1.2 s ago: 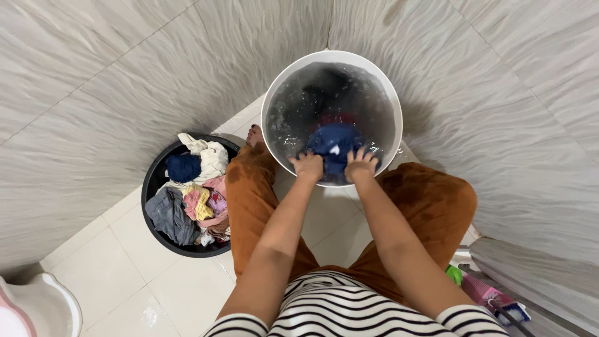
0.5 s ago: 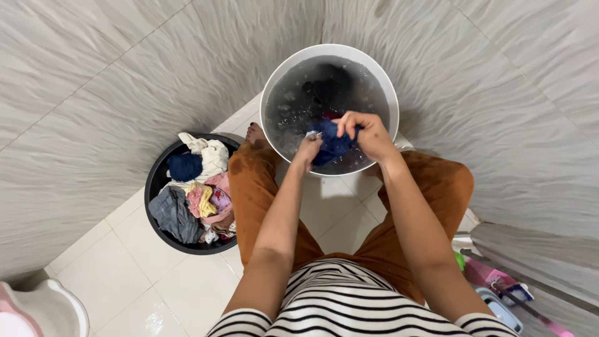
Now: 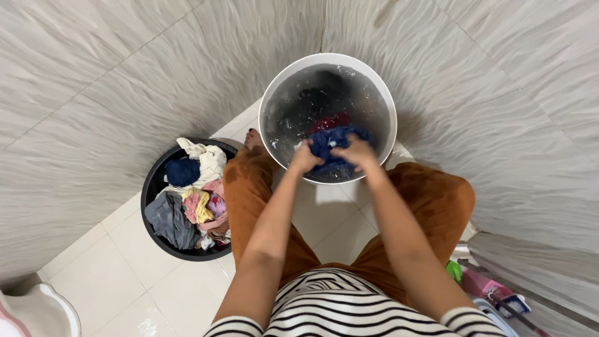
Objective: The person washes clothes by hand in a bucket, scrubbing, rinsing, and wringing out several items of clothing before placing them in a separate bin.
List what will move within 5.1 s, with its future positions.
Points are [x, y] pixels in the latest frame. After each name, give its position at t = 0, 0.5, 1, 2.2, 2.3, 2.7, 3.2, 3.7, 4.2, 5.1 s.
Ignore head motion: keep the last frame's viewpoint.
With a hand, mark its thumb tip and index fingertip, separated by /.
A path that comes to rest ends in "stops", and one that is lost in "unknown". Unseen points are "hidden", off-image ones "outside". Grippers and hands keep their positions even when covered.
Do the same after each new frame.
navy blue garment: [335, 148] [328, 163] [338, 150] [329, 143] [329, 144] [328, 154] [347, 138] [334, 130] [342, 143] [325, 112]
left hand: [325, 158]/[313, 143] [322, 165]/[314, 161] [322, 136]/[338, 138] [305, 173]/[310, 148] [315, 179]/[311, 154] [338, 184]/[318, 133] [339, 156]/[341, 122] [308, 122]/[314, 120] [356, 135]/[360, 143] [313, 107]/[326, 113]
right hand: [336, 153]/[352, 138] [337, 147]/[335, 148] [355, 142]/[353, 135] [351, 167]/[349, 152] [340, 176]/[343, 159] [327, 153]/[331, 153] [374, 123]/[364, 126] [355, 120]/[357, 112] [317, 170]/[316, 167] [327, 118]/[323, 124]

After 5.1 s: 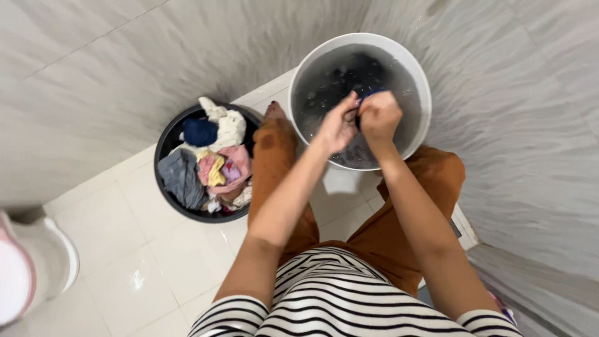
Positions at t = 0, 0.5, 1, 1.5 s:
navy blue garment: [364, 101] [235, 119] [244, 140] [244, 140]
dark red garment: [362, 112] [362, 112] [350, 131] [343, 150]
left hand: [353, 93]/[362, 103] [240, 112]/[217, 111] [302, 116]/[274, 94] [340, 122]/[344, 124]
right hand: [366, 107]/[361, 112] [250, 125]/[245, 115] [343, 119]/[349, 95] [340, 140]/[339, 143]

